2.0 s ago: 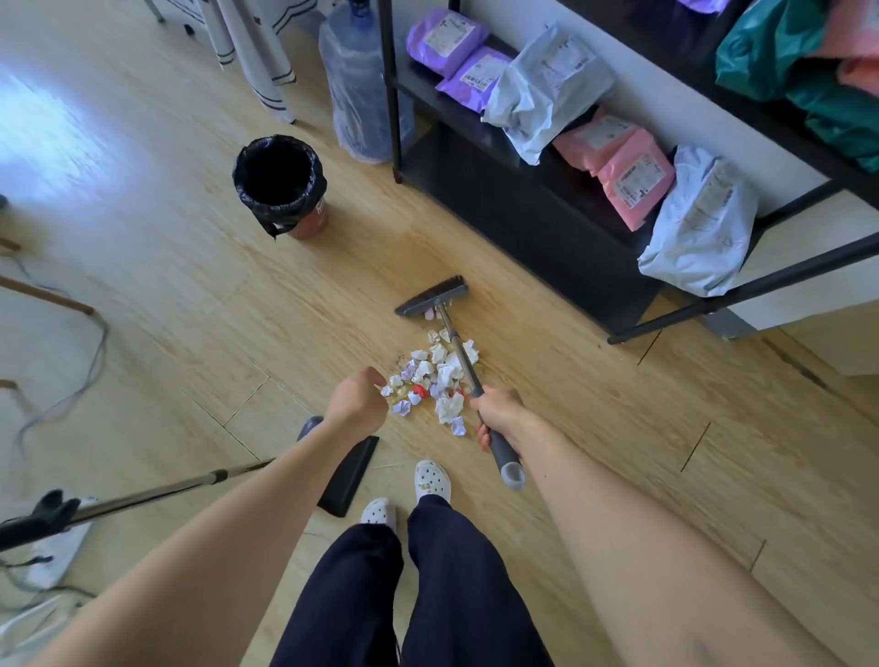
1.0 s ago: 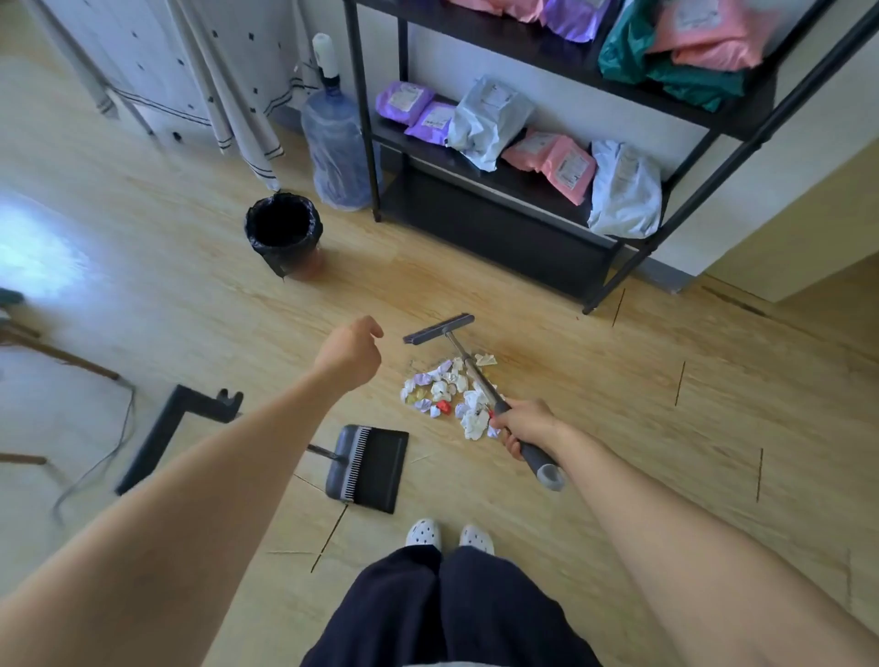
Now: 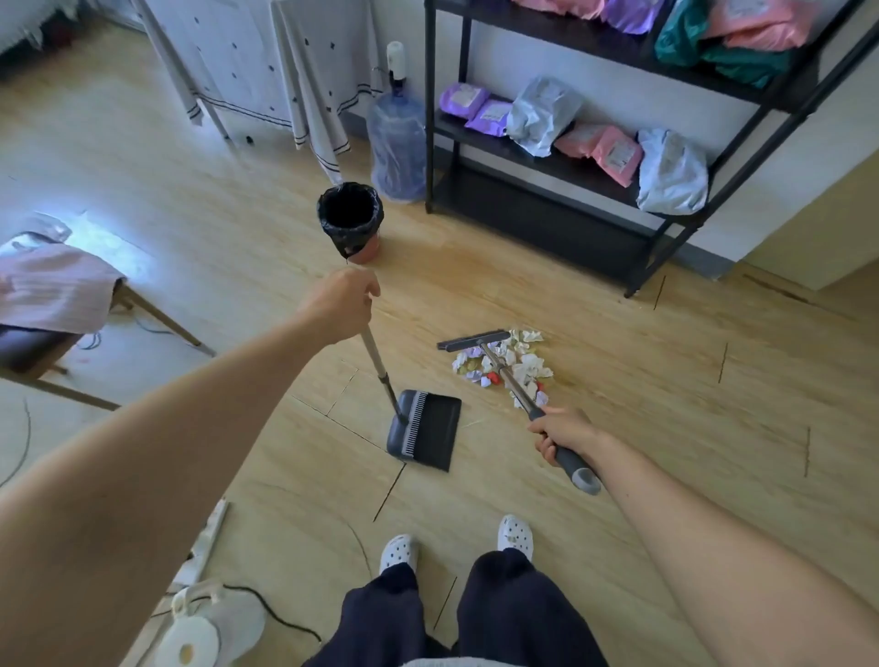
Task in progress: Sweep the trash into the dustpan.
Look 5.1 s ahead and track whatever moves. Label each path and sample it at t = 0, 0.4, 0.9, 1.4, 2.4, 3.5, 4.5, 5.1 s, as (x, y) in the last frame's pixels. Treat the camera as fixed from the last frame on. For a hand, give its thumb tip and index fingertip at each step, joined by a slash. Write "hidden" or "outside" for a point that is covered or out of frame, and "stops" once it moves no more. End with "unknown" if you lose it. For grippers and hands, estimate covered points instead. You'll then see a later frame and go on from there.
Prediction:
grey long-handled broom: (511, 384) (495, 422) (495, 444) (474, 477) (458, 510) (485, 461) (510, 419) (489, 346)
black long-handled dustpan: (423, 428) (388, 430) (363, 444) (307, 446) (326, 423) (366, 415) (396, 398) (401, 349)
pile of crumpled paper scraps: (505, 366) (505, 366) (505, 366) (505, 366) (505, 366) (505, 366) (507, 348) (518, 334)
left hand: (358, 291)/(370, 290) (334, 306)/(341, 277) (304, 290)/(296, 283) (236, 285)/(224, 277) (254, 269)/(251, 274) (314, 276)/(307, 273) (333, 248)/(324, 252) (324, 227)/(311, 229)
right hand: (534, 430)/(528, 413) (513, 477)/(504, 456) (525, 505)/(513, 484) (507, 541)/(498, 520) (480, 616)/(473, 576) (496, 524)/(486, 505) (538, 472)/(525, 461) (522, 375)/(511, 372)

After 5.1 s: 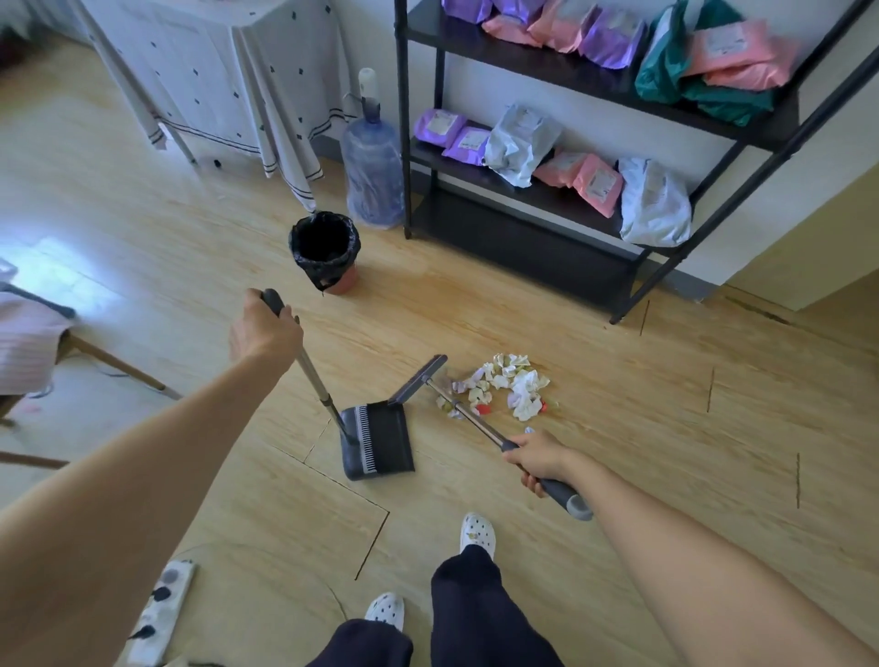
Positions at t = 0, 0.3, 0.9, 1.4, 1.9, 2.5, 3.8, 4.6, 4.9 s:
grey long-handled broom: (475, 421) (498, 402) (566, 403) (585, 363) (601, 344) (569, 338) (585, 358) (580, 373) (537, 384)
black long-handled dustpan: (376, 439) (403, 404) (459, 376) (478, 375) (488, 361) (482, 344) (445, 350) (452, 335) (440, 335)
pile of crumpled paper scraps: (500, 386) (500, 386) (538, 372) (542, 364) (542, 364) (534, 352) (500, 383) (500, 383) (486, 377)
left hand: (283, 306)/(268, 307) (318, 280)/(302, 281) (372, 263)/(357, 263) (389, 249)/(375, 246) (407, 247)/(394, 242) (412, 240)/(400, 236) (409, 237)/(393, 222) (406, 226)/(396, 220) (404, 223)/(397, 219)
right hand: (513, 457)/(500, 448) (544, 433)/(535, 438) (624, 433)/(606, 436) (638, 407)/(619, 392) (610, 364)/(618, 362) (573, 360)/(573, 357) (608, 396)/(612, 416) (580, 398)/(584, 407) (543, 404)/(542, 413)

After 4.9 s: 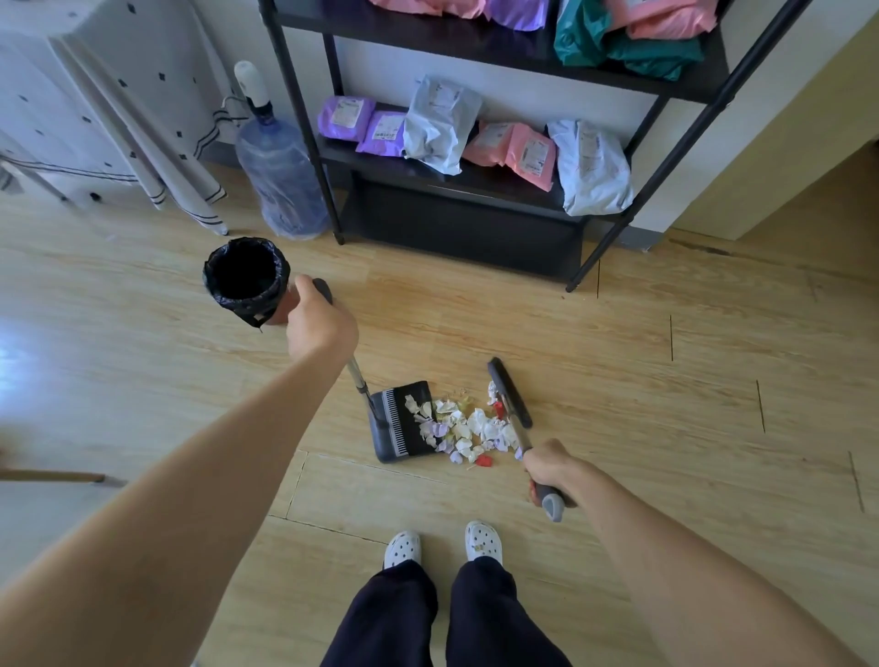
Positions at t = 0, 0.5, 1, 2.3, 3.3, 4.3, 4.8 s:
grey long-handled broom: (519, 433) (446, 470) (464, 492) (492, 611) outside outside outside
black long-handled dustpan: (401, 422) (380, 441) (375, 460) (300, 595) (215, 623) outside outside
pile of crumpled paper scraps: (461, 429) (421, 452) (417, 481) (381, 559) (245, 610) (223, 637) outside
left hand: (326, 298)/(315, 292) (324, 321)/(314, 315) (308, 330)/(297, 324) (172, 461)/(170, 446) (134, 470)/(129, 448) (89, 507)/(91, 491) (87, 512)/(87, 493)
right hand: (531, 459)/(530, 463) (475, 515)/(472, 508) (500, 542)/(489, 537) (505, 658)/outside outside outside outside

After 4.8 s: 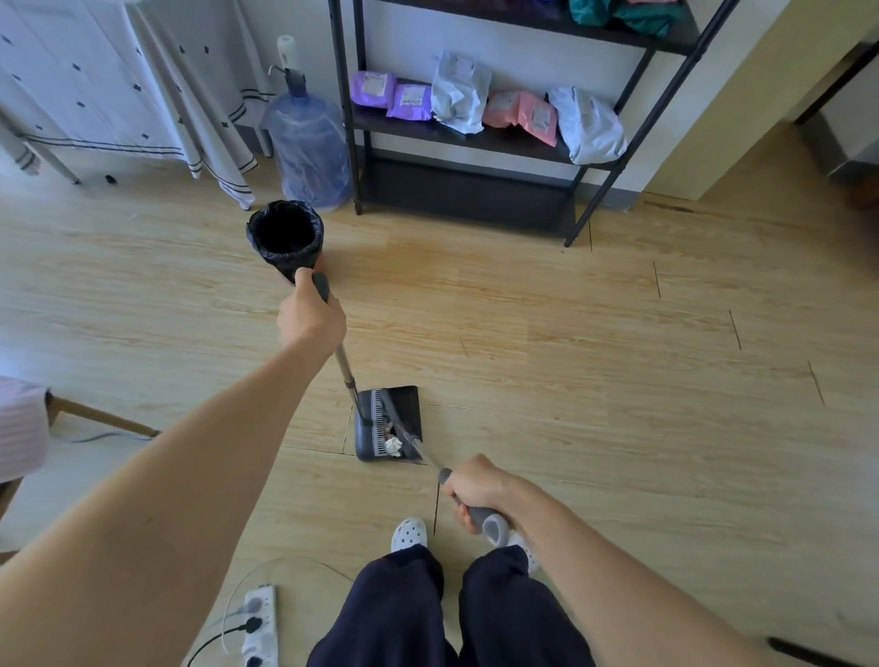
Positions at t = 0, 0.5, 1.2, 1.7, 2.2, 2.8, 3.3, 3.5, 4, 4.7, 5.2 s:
grey long-handled broom: (424, 455) (480, 421) (530, 310) (487, 352) (462, 382) (464, 390) (450, 389) (445, 397) (461, 399) (378, 443) (382, 421)
black long-handled dustpan: (387, 422) (387, 406) (422, 331) (416, 336) (406, 357) (398, 376) (364, 375) (351, 383) (339, 400) (327, 407) (317, 399)
pile of crumpled paper scraps: (391, 433) (403, 408) (403, 408) (403, 408) (432, 329) (390, 364) (390, 364) (350, 384) (338, 397) (308, 409) (300, 407)
left hand: (324, 297)/(318, 288) (312, 287)/(306, 276) (341, 235)/(333, 234) (343, 229)/(331, 232) (330, 249)/(318, 255) (298, 271)/(292, 281) (274, 267)/(267, 275) (272, 272)/(265, 276) (246, 290)/(241, 292) (265, 307)/(259, 313) (259, 288)/(257, 301)
right hand: (455, 491)/(452, 494) (511, 464)/(503, 462) (544, 330)/(543, 338) (515, 375)/(510, 381) (509, 408)/(503, 417) (532, 425)/(514, 423) (508, 425)/(499, 424) (493, 434)/(477, 426) (502, 434)/(487, 431) (400, 479)/(393, 485) (415, 454)/(410, 459)

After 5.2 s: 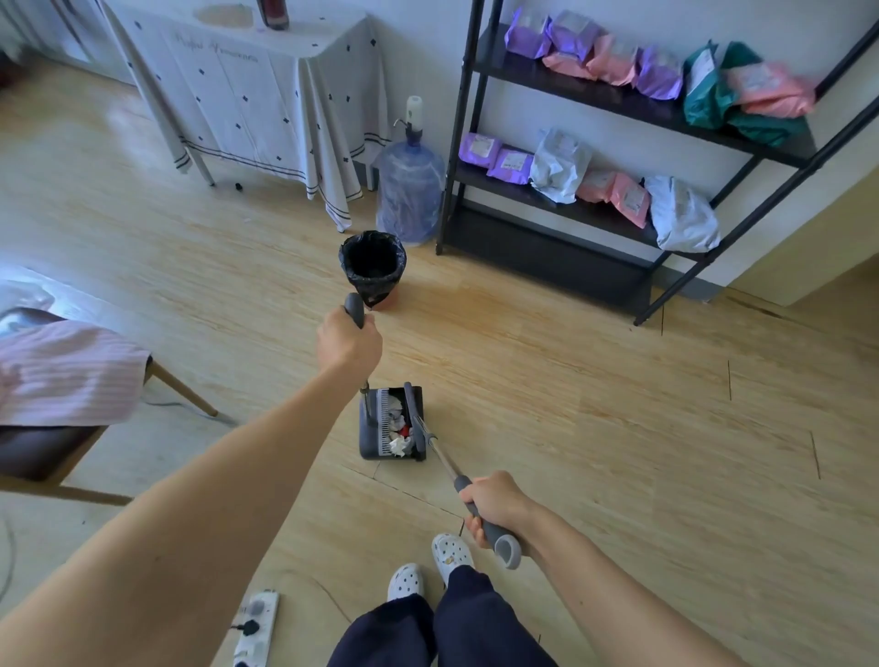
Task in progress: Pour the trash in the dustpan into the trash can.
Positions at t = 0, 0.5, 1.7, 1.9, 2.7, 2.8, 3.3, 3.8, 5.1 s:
grey long-handled broom: (444, 458) (439, 349) (458, 166) (457, 174) (451, 190) (451, 193) (454, 189) (448, 187) (446, 171)
black long-handled dustpan: (390, 422) (370, 318) (408, 119) (412, 116) (405, 115) (404, 117) (401, 125) (396, 123) (391, 123)
pile of crumpled paper scraps: (398, 430) (380, 327) (417, 129) (416, 133) (401, 162) (400, 166) (393, 183) (378, 183) (382, 230)
left hand: (366, 312)/(360, 322) (321, 178)/(313, 191) (370, 20)/(355, 14) (380, 34)/(369, 25) (387, 103)/(384, 86) (393, 106)/(385, 91) (382, 100)/(372, 105) (374, 105)/(367, 104) (380, 119)/(373, 113)
right hand: (468, 499)/(463, 503) (467, 384)/(456, 381) (488, 190)/(477, 195) (490, 199)/(485, 194) (481, 223)/(479, 218) (481, 226)/(479, 219) (488, 219)/(484, 214) (483, 212)/(477, 210) (478, 194)/(472, 194)

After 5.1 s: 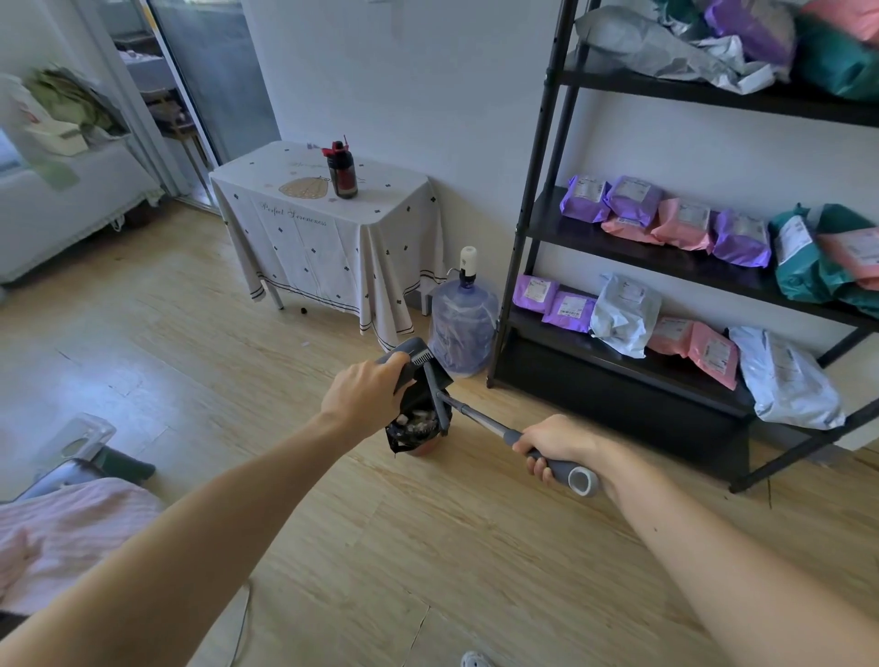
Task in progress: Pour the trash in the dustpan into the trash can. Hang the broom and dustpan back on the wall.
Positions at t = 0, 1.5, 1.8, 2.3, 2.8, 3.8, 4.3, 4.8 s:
grey long-handled broom: (483, 419) (522, 449) (565, 508) (676, 577) outside outside outside outside
black long-handled dustpan: (420, 371) (462, 437) (504, 496) (608, 587) (851, 628) outside outside outside
left hand: (406, 371)/(402, 358) (448, 307)/(428, 324) (511, 354)/(489, 368) (647, 422)/(624, 424) outside outside outside outside
right hand: (521, 454)/(514, 451) (563, 456)/(548, 461) (602, 515)/(587, 514) (759, 536)/(719, 538) outside outside outside outside

